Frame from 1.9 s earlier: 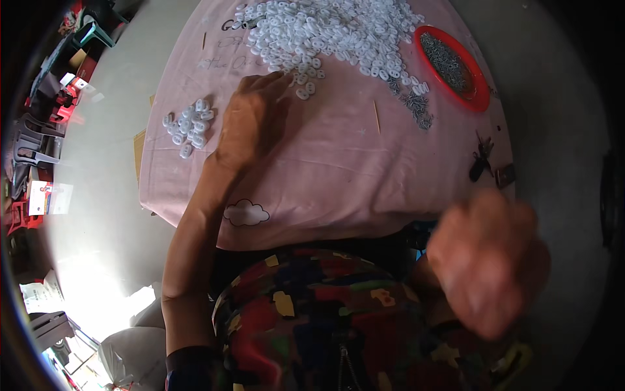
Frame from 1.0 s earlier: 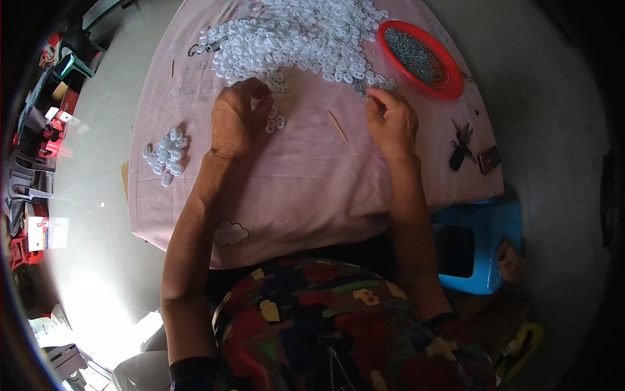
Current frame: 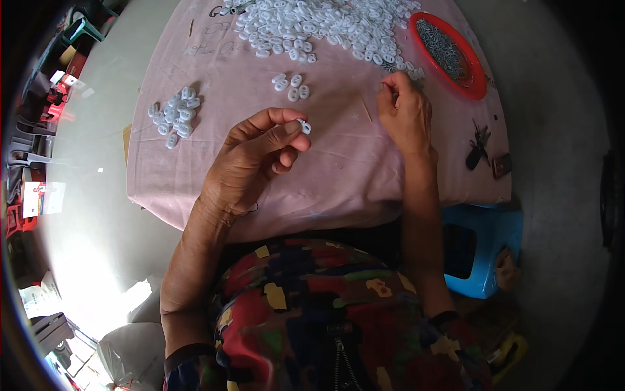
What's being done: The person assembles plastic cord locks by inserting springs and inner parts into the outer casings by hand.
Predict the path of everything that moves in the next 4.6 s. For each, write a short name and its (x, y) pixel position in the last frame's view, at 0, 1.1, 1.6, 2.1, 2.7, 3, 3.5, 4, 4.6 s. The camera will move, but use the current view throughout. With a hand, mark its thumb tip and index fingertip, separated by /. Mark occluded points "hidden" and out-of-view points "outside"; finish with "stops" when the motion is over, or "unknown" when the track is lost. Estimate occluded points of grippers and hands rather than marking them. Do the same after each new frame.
white plastic cord lock inner part: (304, 126) (297, 134) (303, 134) (299, 136) (306, 141) (306, 145) (303, 148) (295, 152) (300, 148)
small metal spring: hidden hidden hidden (327, 122) (308, 135) (308, 139) stops
left hand: (292, 128)/(302, 121) (289, 138)/(293, 131) (292, 136)/(298, 128) (292, 137)/(298, 129) (293, 144)/(300, 131) (291, 149)/(298, 135) (289, 153)/(295, 138) stops
right hand: (384, 87)/(388, 84) (400, 96)/(400, 87) (382, 95)/(380, 84) (338, 121)/(334, 111) (322, 128)/(316, 123) (321, 134)/(315, 128) (316, 139)/(316, 132) (304, 145)/(304, 139) (316, 140)/(313, 131)

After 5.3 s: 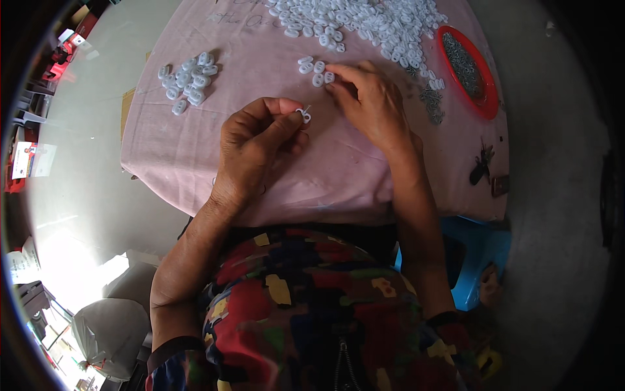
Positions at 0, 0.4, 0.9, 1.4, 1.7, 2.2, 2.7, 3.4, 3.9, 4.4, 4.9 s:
white plastic cord lock inner part: (304, 115) (304, 116) (317, 129) (316, 130) (316, 130) (317, 129) (318, 130) (320, 136) (318, 135) (318, 136) (310, 137)
white oval cord lock casing: (329, 77) (335, 97) (334, 112) (333, 116) (329, 119) (325, 120) (323, 118) (330, 121) (331, 111) stops
small metal spring: (309, 108) (309, 108) (323, 122) (322, 124) hidden hidden hidden hidden (326, 127) (325, 131) (319, 126)
left hand: (296, 114)/(299, 109) (294, 116)/(299, 110) (308, 130)/(311, 119) (306, 132)/(309, 120) (305, 133)/(310, 123) (304, 128)/(309, 115) (299, 129)/(304, 115) (302, 135)/(307, 124) (303, 135)/(306, 119) (308, 136)/(309, 122) (302, 138)/(304, 128)
right hand: (342, 82)/(341, 66) (340, 110)/(334, 86) (342, 130)/(332, 96) (343, 133)/(334, 101) (339, 134)/(327, 104) (335, 134)/(325, 102) (325, 143)/(320, 103) (338, 132)/(332, 95) (347, 117)/(339, 97) (341, 133)/(337, 122) (324, 136)/(324, 130)

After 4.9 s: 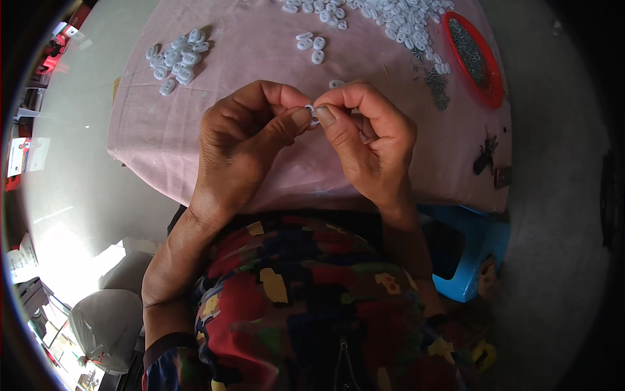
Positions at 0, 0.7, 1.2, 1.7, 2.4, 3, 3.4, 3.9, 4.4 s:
white oval cord lock casing: (337, 84) (341, 84) (328, 92) (326, 94) (328, 97) (326, 99) (325, 99) stops
left hand: (303, 116)/(305, 105) (295, 105)/(302, 97) (302, 115)/(307, 107) (302, 114)/(304, 105) (305, 115)/(305, 106) (303, 116)/(304, 98) (303, 117)/(306, 103) (298, 112)/(300, 101) (296, 109)/(303, 96)
right hand: (326, 115)/(327, 108) (342, 93)/(340, 78) (341, 99)/(334, 79) (339, 102)/(334, 82) (338, 110)/(336, 83) (340, 114)/(337, 86) (337, 114)/(331, 85) (333, 116)/(327, 86) (318, 137)/(327, 86)

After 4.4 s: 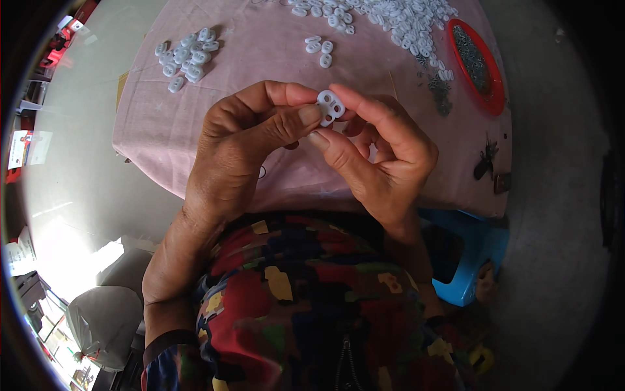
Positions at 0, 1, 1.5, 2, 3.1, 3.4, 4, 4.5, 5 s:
white plastic cord lock inner part: (325, 115) (325, 128) (325, 131) (330, 139) (330, 142) (331, 144) hidden hidden hidden
white oval cord lock casing: (331, 104) (337, 124) (335, 128) (336, 133) (334, 135) (333, 138) (328, 139) (322, 147) (328, 152)
left hand: (307, 110)/(313, 98) (313, 116)/(322, 116) (313, 117)/(321, 123) (315, 125)/(324, 130) (319, 130)/(324, 138) (319, 132)/(320, 140) (318, 132)/(316, 139) (312, 137)/(312, 145) (318, 142)/(319, 148)
right hand: (326, 138)/(337, 90) (325, 138)/(332, 90) (322, 138)/(329, 89) (327, 144)/(327, 102) (326, 147)/(326, 111) (322, 149)/(325, 110) (326, 154)/(340, 127) (330, 160)/(344, 145) (336, 160)/(348, 147)

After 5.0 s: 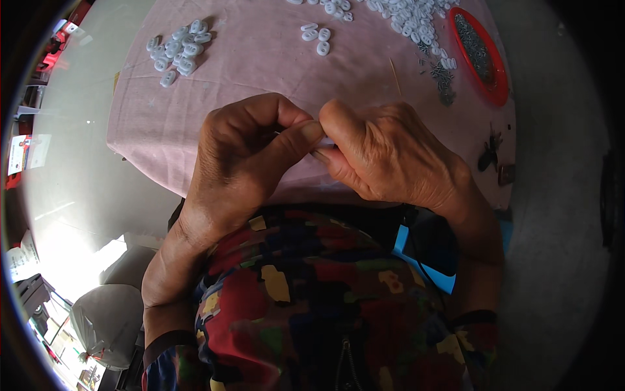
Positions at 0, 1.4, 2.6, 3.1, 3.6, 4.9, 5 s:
white oval cord lock casing: (325, 142) (319, 109) (238, 63) (228, 58) (231, 28) stops
left hand: (315, 132)/(315, 138) (303, 124)/(303, 119) (201, 121)/(207, 121) (198, 117)/(204, 118) (219, 96)/(216, 58) (354, 31)/(352, 25) (355, 32)/(354, 29)
right hand: (335, 151)/(347, 136) (341, 121)/(323, 87) (237, 69)/(229, 51) (230, 65)/(221, 48) (336, 28)/(336, 18) (419, 58)/(422, 54) (418, 59)/(420, 55)

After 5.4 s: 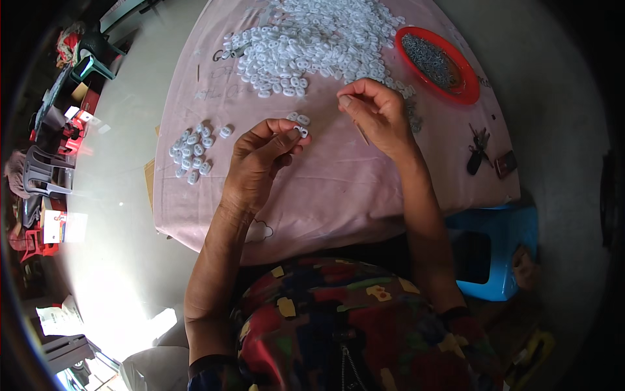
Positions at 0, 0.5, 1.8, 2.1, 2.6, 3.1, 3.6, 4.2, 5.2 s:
white plastic cord lock inner part: (302, 132) (291, 151) (289, 165) (288, 166) (284, 169) (290, 178) (294, 179) (288, 179) (287, 178)
small metal spring: hidden (292, 143) (291, 157) (292, 158) (294, 164) (296, 168) (297, 173) (288, 172) (289, 172)
white oval cord lock casing: (286, 132) (286, 132) (286, 132) (286, 132) (286, 132) (286, 132) (286, 132) (286, 132) (294, 166)
left hand: (291, 132)/(295, 128) (280, 156)/(283, 149) (282, 170)/(281, 161) (281, 171)/(280, 163) (279, 171)/(281, 166) (284, 181)/(285, 172) (284, 184)/(287, 172) (281, 181)/(284, 174) (279, 181)/(281, 173)
right hand: (344, 100)/(343, 96) (302, 139)/(296, 136) (301, 158)/(291, 139) (301, 159)/(296, 150) (297, 165)/(293, 161) (299, 174)/(295, 170) (306, 175)/(301, 166) (315, 155)/(308, 146) (311, 169)/(304, 158)

